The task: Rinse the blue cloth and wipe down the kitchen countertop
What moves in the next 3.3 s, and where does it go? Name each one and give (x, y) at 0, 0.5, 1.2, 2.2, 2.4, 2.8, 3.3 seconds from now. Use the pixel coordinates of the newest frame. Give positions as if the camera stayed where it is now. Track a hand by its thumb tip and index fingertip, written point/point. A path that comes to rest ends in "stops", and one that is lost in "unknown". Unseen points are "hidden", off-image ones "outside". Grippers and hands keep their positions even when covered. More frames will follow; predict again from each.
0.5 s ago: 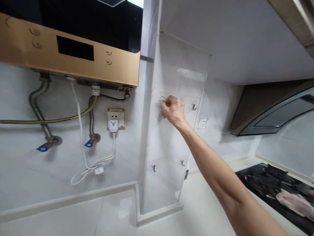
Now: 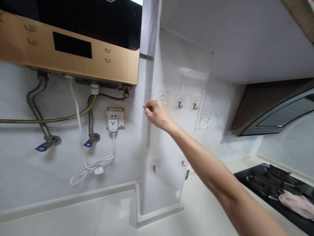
small metal hook: (144, 107) (143, 147) hidden outside outside (138, 234) (141, 215)
right hand: (148, 107)/(147, 110) (145, 150)/(141, 152) (120, 217)/(120, 226) outside outside outside outside

